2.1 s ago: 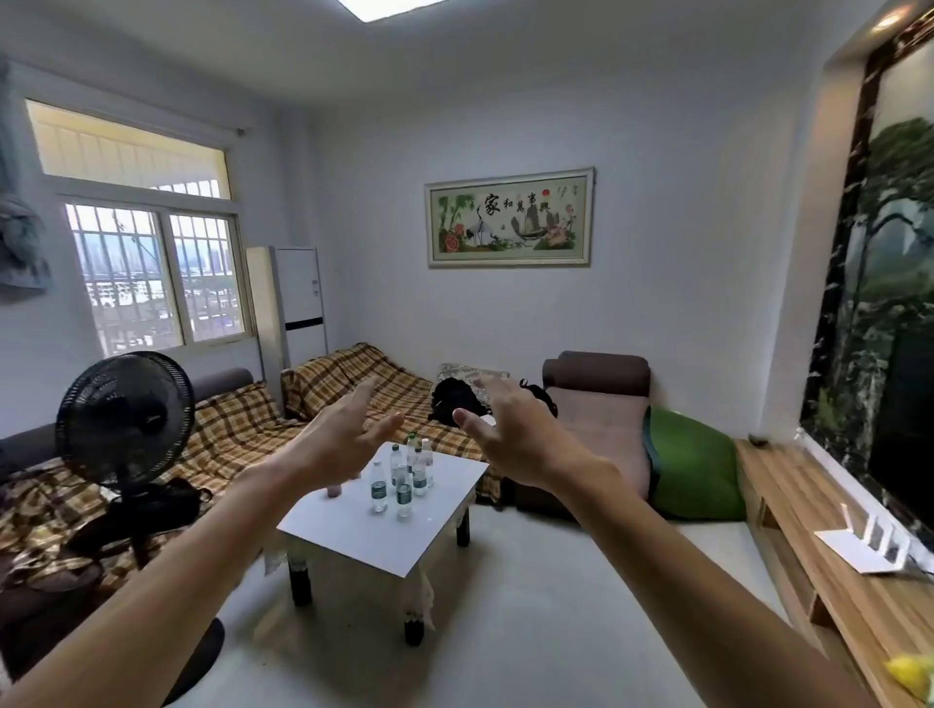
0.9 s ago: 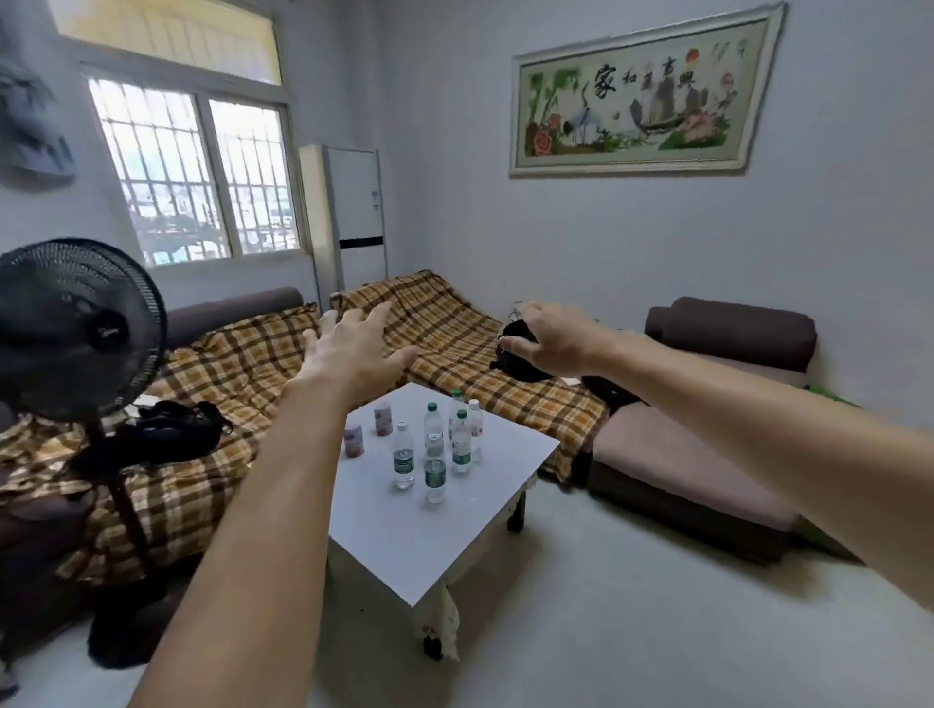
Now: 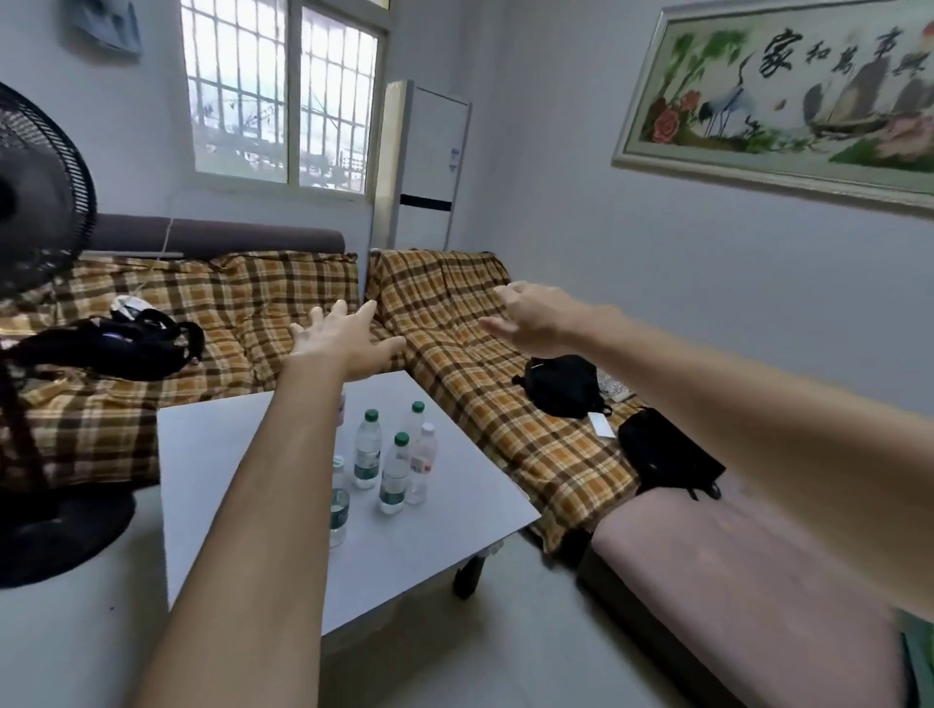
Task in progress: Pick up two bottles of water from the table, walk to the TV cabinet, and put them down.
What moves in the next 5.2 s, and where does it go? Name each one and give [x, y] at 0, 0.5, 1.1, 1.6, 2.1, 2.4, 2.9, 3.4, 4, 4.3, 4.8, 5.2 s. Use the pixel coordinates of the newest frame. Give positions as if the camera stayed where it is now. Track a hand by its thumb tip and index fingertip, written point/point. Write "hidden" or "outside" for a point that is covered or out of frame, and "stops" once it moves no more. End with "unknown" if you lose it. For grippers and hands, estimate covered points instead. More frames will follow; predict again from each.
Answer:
green-capped water bottle: [394, 474] [394, 474] [394, 474] [394, 474] [394, 474] [402, 472] [392, 410] [361, 387] [201, 631] outside hidden hidden
white-capped bottle with red label: [420, 464] [420, 464] [420, 464] [420, 464] [420, 464] [418, 466] [420, 387] [388, 367] [271, 528] outside hidden hidden
left hand: [402, 341]/[372, 302] [431, 313]/[397, 279] [410, 290]/[384, 271] [406, 347]/[393, 334] [414, 433]/[403, 431] [407, 442]/[401, 442] [399, 378]/[395, 374] [373, 331]/[354, 335] [216, 516]/[183, 562] outside unknown
right hand: [480, 321]/[501, 291] [506, 288]/[516, 269] [460, 267]/[463, 265] [432, 326]/[432, 323] [437, 422]/[418, 422] [436, 436]/[424, 437] [430, 356]/[420, 354] [394, 329]/[386, 327] [296, 467]/[254, 466] outside unknown

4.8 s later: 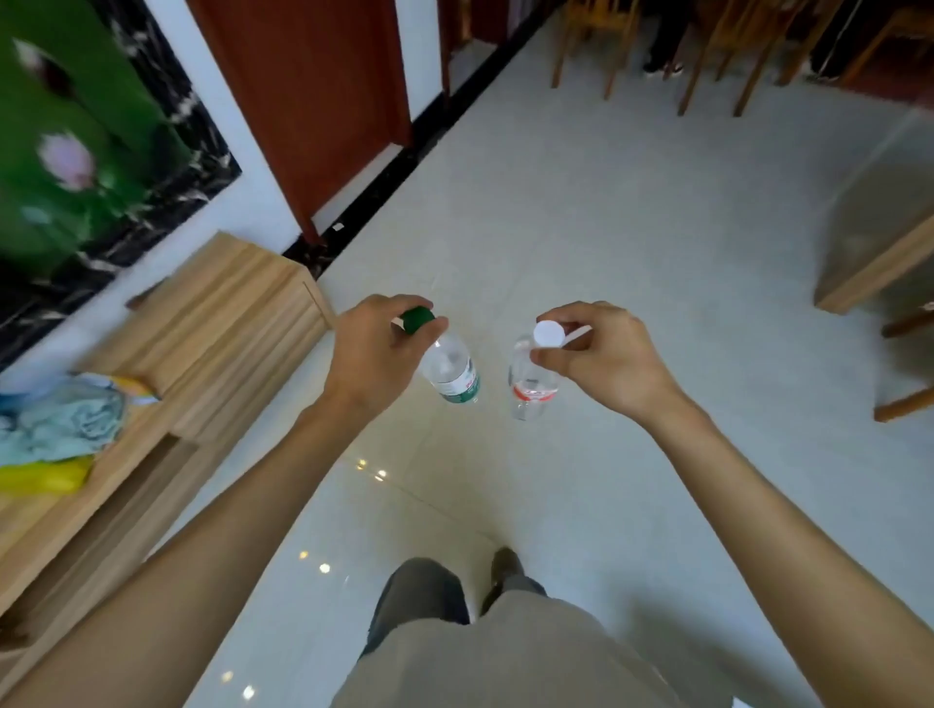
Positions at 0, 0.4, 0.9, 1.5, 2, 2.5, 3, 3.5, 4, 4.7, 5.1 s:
green-capped water bottle: [445, 359] [283, 316] [132, 296] [87, 304] [103, 318] [114, 327] [116, 328] [116, 328] [116, 328] hidden hidden
white-capped bottle with red label: [536, 374] [393, 303] [230, 264] [142, 270] [144, 297] [146, 314] [141, 312] [141, 312] [141, 312] hidden hidden
left hand: [441, 320]/[432, 312] [261, 268]/[256, 267] [104, 257]/[94, 253] [56, 263]/[50, 275] [90, 294]/[79, 306] [103, 302]/[88, 317] outside outside outside outside unknown
right hand: [534, 359]/[534, 334] [367, 278]/[363, 259] [197, 234]/[188, 218] [102, 243]/[96, 233] [116, 271]/[107, 267] [125, 283]/[104, 284] [42, 204]/[16, 199] outside outside outside unknown

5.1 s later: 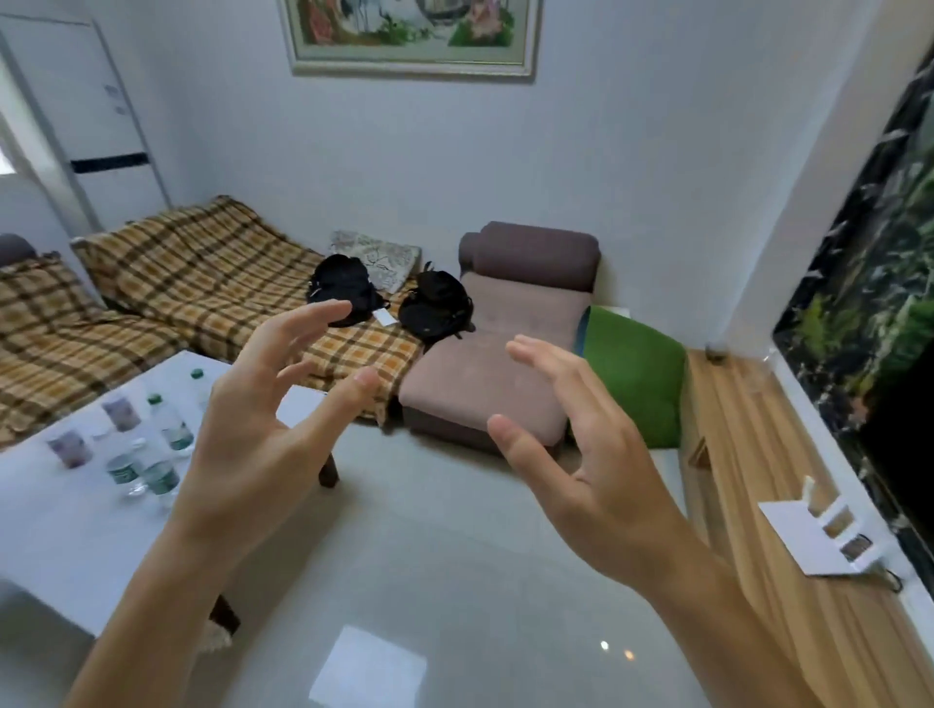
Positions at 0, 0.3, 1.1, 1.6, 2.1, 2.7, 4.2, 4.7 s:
water bottle with white-and-green cap: [120, 466] [120, 466] [120, 466] [120, 466] [120, 466] hidden [92, 363] [163, 322]
water bottle with white-and-green cap: [156, 470] [156, 470] [156, 470] [156, 470] [156, 470] hidden [147, 354] [196, 318]
left hand: [368, 376]/[358, 302] [275, 284]/[262, 235] outside outside outside [104, 420]/[112, 412] [84, 339]/[83, 330] [158, 296]/[158, 285]
right hand: [497, 419]/[507, 348] [368, 301]/[372, 254] [78, 257]/[80, 230] outside [45, 318]/[48, 307] [123, 431]/[116, 432] [135, 336]/[134, 327] [180, 296]/[198, 278]

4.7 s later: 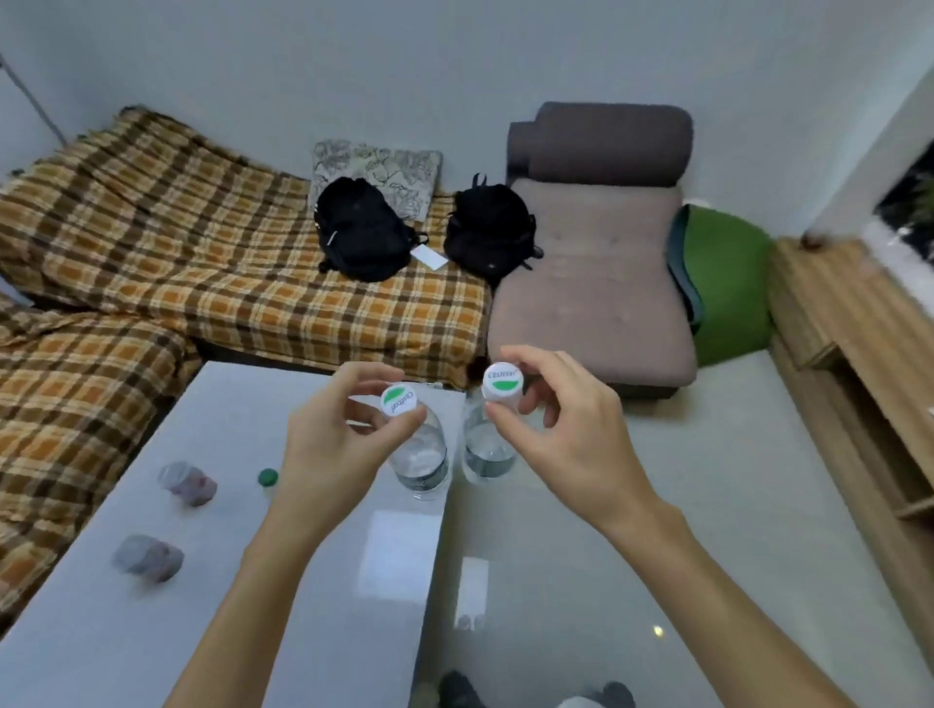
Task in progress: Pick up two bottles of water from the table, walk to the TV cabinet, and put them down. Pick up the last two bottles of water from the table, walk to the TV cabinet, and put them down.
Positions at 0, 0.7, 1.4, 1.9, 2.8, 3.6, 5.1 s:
water bottle with white-and-green cap: [414, 442] outside hidden hidden outside outside hidden
water bottle with white-and-green cap: [492, 428] outside hidden hidden outside outside hidden
left hand: [423, 409]/[404, 380] outside unknown
right hand: [488, 408]/[499, 357] outside unknown

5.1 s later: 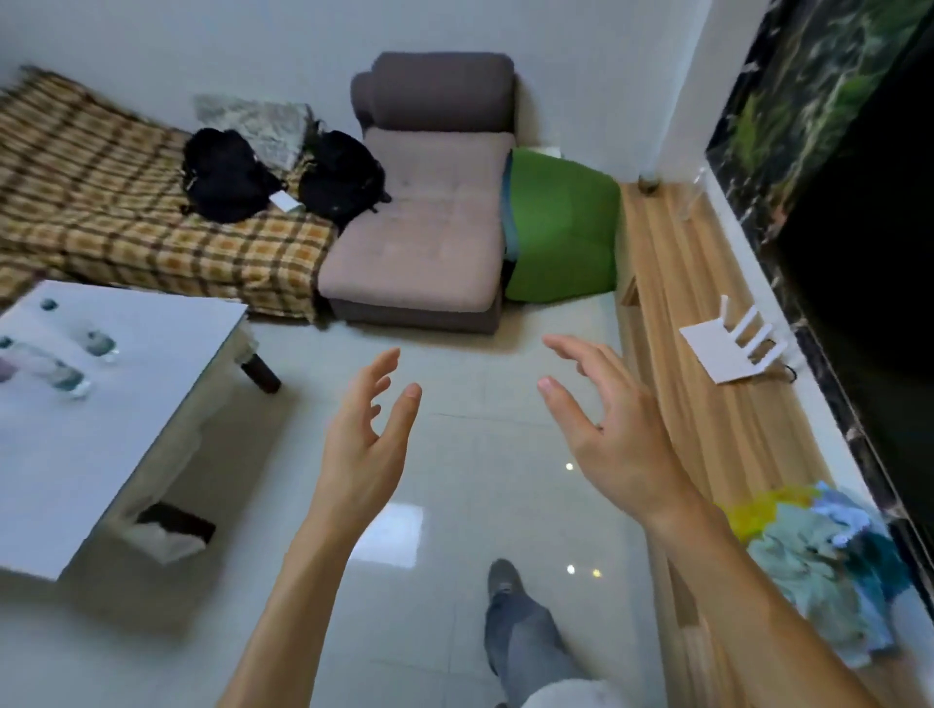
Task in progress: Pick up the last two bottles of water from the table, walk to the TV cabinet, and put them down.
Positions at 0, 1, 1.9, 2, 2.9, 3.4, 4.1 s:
green-capped water bottle: [48, 369] [48, 369] [48, 369] [48, 369] [40, 371] [44, 376] outside
green-capped water bottle: [82, 331] [82, 331] [82, 331] [82, 331] [69, 334] [44, 313] outside
left hand: [411, 386]/[401, 349] [13, 265]/[1, 257] outside outside outside/[0, 344] [1, 351]/[0, 352] outside
right hand: [547, 380]/[543, 340] [117, 232]/[108, 212] outside outside [40, 311]/[40, 312] [9, 290]/[5, 287] outside

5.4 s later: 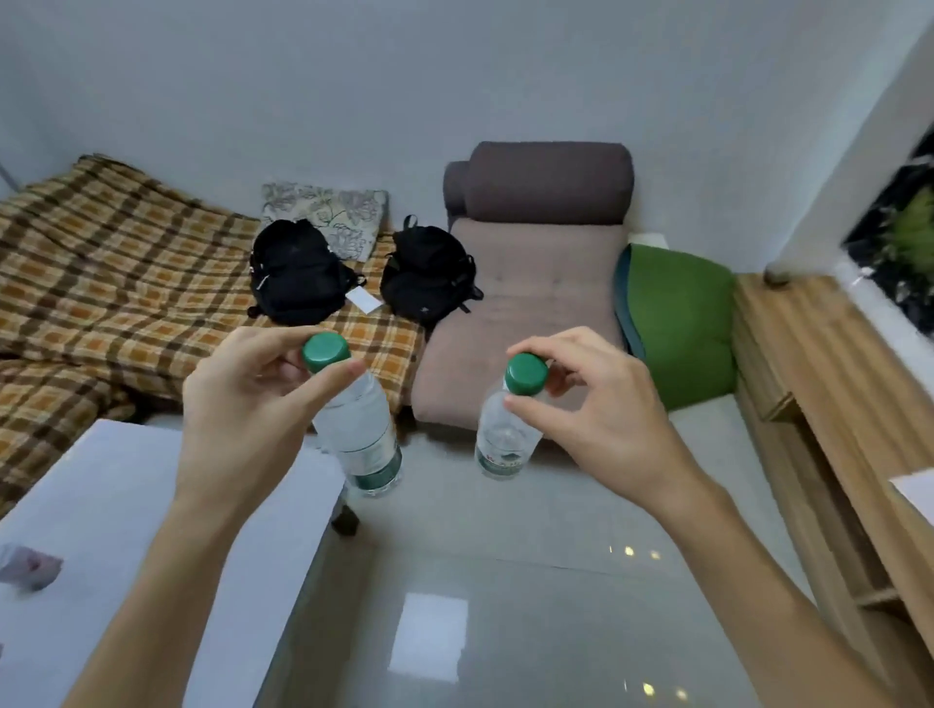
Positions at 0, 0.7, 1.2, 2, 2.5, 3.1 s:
green-capped water bottle: [355, 418] outside outside outside outside outside
green-capped water bottle: [511, 418] outside outside outside outside outside
left hand: [361, 363]/[340, 336] outside outside outside outside outside
right hand: [511, 403]/[508, 361] outside outside unknown

